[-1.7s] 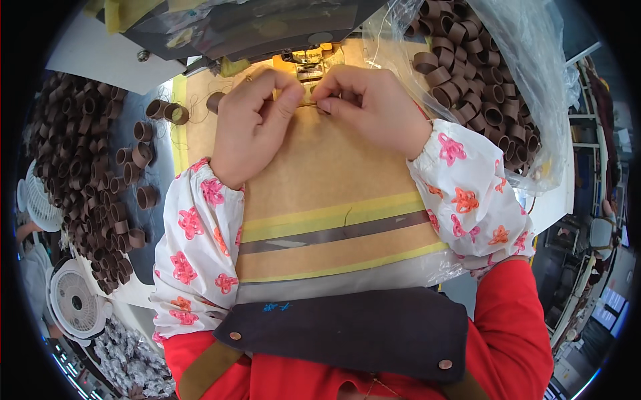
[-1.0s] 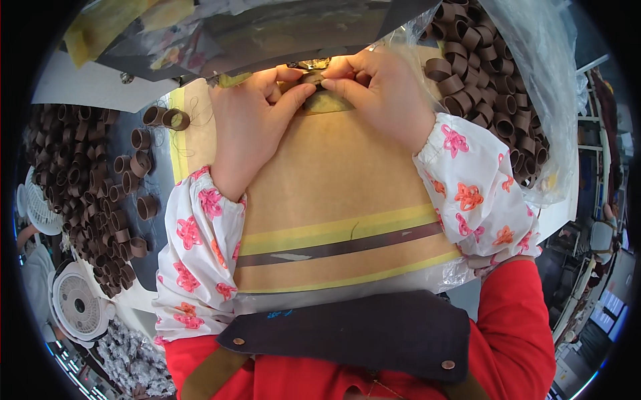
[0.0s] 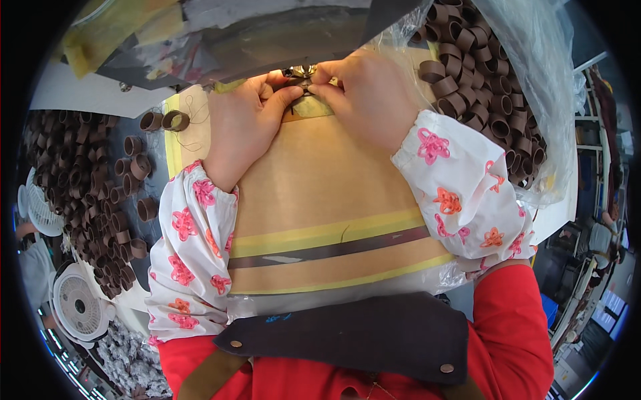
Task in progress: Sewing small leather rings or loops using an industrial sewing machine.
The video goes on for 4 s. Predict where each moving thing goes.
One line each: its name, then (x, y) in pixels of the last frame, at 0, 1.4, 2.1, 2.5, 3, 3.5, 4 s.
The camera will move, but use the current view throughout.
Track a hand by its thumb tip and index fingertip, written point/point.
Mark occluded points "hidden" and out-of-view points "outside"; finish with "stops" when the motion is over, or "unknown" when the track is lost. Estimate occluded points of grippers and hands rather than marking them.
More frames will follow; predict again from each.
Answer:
brown leather ring: (303, 86) hidden (210, 104) stops
brown leather ring: hidden (439, 64) (314, 94) (310, 84) stops
left hand: (295, 88)/(283, 86) (262, 116)/(256, 88) (309, 102)/(296, 93) (308, 90)/(293, 85) (310, 89)/(293, 83) (306, 88)/(291, 84) (308, 85)/(289, 86)
right hand: (324, 89)/(335, 87) (429, 67)/(428, 49) (328, 104)/(332, 92) (334, 90)/(338, 85) (332, 87)/(339, 82) (326, 85)/(334, 81) (324, 88)/(333, 82)

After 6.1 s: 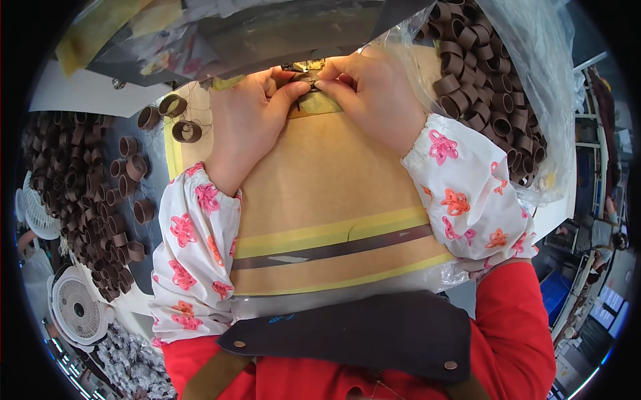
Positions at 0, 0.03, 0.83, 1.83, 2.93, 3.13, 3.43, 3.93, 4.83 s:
brown leather ring: (309, 81) (308, 81) (311, 80) (172, 137) stops
brown leather ring: hidden hidden hidden hidden (314, 100) (309, 92) (315, 92) (307, 83) (307, 82)
left hand: (302, 86)/(287, 84) (303, 87)/(287, 84) (304, 87)/(286, 87) (267, 113)/(261, 86) (298, 104)/(290, 98) (298, 98)/(286, 91) (307, 101)/(295, 90) (301, 88)/(288, 83) (302, 85)/(290, 83)
right hand: (326, 85)/(331, 79) (325, 84)/(330, 79) (327, 84)/(335, 82) (394, 19)/(399, 11) (326, 100)/(329, 86) (322, 108)/(326, 87) (337, 97)/(334, 88) (329, 84)/(332, 81) (326, 82)/(333, 78)

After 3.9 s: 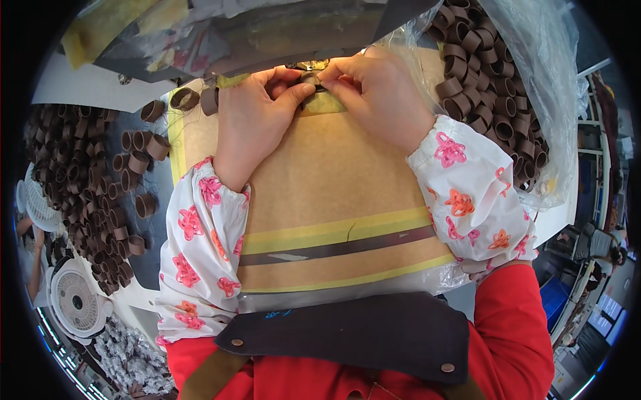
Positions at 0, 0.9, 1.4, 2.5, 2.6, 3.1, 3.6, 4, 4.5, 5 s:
brown leather ring: (311, 82) (312, 84) (315, 76) (319, 93) (313, 86) (309, 79) (312, 81) (306, 82) (314, 79) (212, 109)
left hand: (306, 86)/(293, 81) (306, 84)/(294, 82) (296, 86)/(287, 81) (306, 106)/(299, 93) (308, 98)/(294, 87) (302, 87)/(290, 82) (305, 83)/(289, 80) (298, 87)/(282, 95) (293, 86)/(276, 92) (177, 132)/(173, 133)
right hand: (334, 84)/(336, 80) (331, 82)/(338, 78) (320, 81)/(327, 77) (337, 96)/(331, 88) (333, 92)/(338, 87) (331, 87)/(336, 83) (332, 85)/(343, 81) (325, 86)/(336, 83) (318, 89)/(326, 78) (384, 37)/(389, 40)

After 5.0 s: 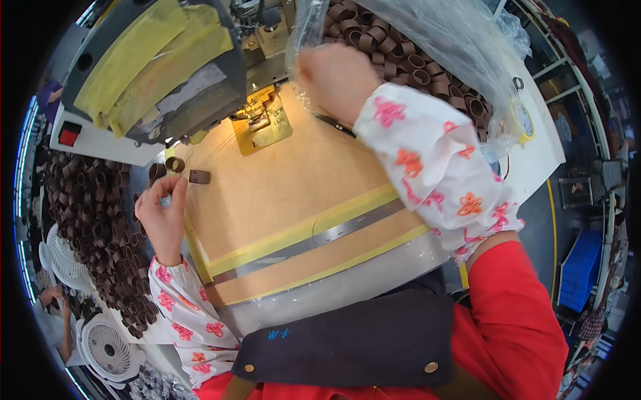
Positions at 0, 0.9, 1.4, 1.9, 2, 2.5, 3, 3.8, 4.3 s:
brown leather ring: hidden (266, 123) (260, 129) (259, 124) (259, 121) (261, 123) (261, 121) (273, 150) hidden
left hand: (179, 181)/(176, 183) (262, 139)/(262, 132) (266, 142)/(258, 134) (264, 130)/(254, 127) (263, 128)/(253, 127) (264, 127)/(254, 128) (262, 127)/(255, 128) (279, 164)/(266, 160) (268, 138)/(273, 142)
right hand: (304, 72)/(311, 72) (284, 117)/(288, 112) (285, 130)/(280, 123) (282, 124)/(281, 121) (280, 122)/(281, 120) (283, 118)/(287, 116) (274, 118)/(281, 114) (285, 150)/(286, 141) (281, 180)/(271, 182)

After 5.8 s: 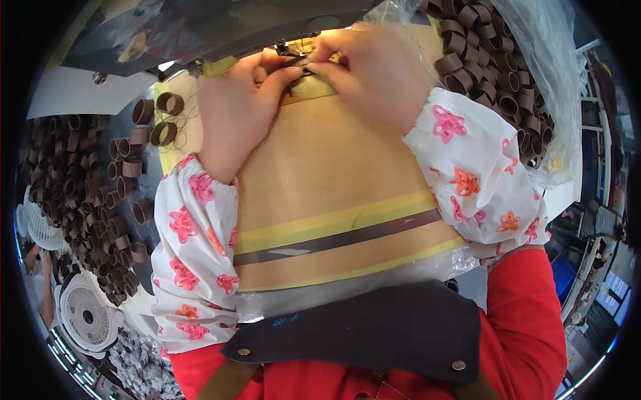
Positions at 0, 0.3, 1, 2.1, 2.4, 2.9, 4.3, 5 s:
brown leather ring: hidden hidden (191, 111) (153, 123) stops
brown leather ring: (301, 65) (305, 65) (206, 90) stops
brown leather ring: hidden hidden hidden (317, 80) (317, 91) (319, 99) (306, 72) (306, 82)
left hand: (295, 70)/(281, 69) (295, 69)/(281, 67) (220, 119)/(214, 129) (291, 87)/(285, 71) (309, 93)/(301, 85) (303, 99)/(297, 89) (297, 81)/(282, 73) (303, 90)/(288, 83)
right hand: (326, 64)/(333, 60) (323, 64)/(330, 60) (337, 74)/(341, 63) (329, 92)/(324, 72) (336, 81)/(325, 73) (336, 85)/(325, 75) (326, 76)/(326, 66) (326, 81)/(335, 76)

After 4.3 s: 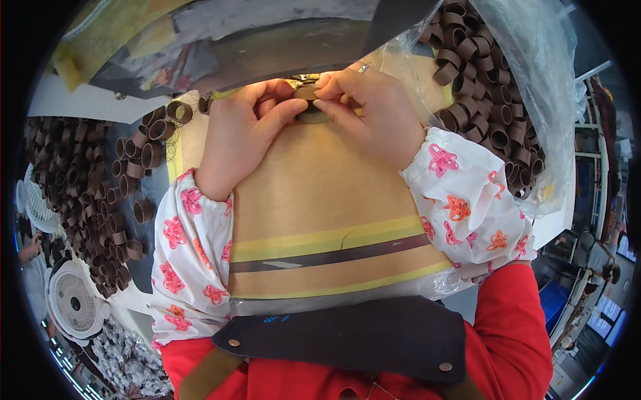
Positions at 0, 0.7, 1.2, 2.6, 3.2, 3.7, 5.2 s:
brown leather ring: (306, 96) (306, 105) (304, 88) (304, 84) (316, 118) (302, 106) (301, 91)
left hand: (297, 104)/(285, 94) (303, 113)/(289, 104) (301, 95)/(287, 88) (300, 90)/(284, 87) (294, 109)/(291, 108) (293, 117)/(287, 110) (290, 96)/(278, 93)
right hand: (324, 102)/(326, 92) (324, 106)/(333, 102) (324, 91)/(328, 88) (320, 92)/(329, 87) (320, 123)/(312, 112) (321, 117)/(315, 107) (316, 93)/(325, 89)

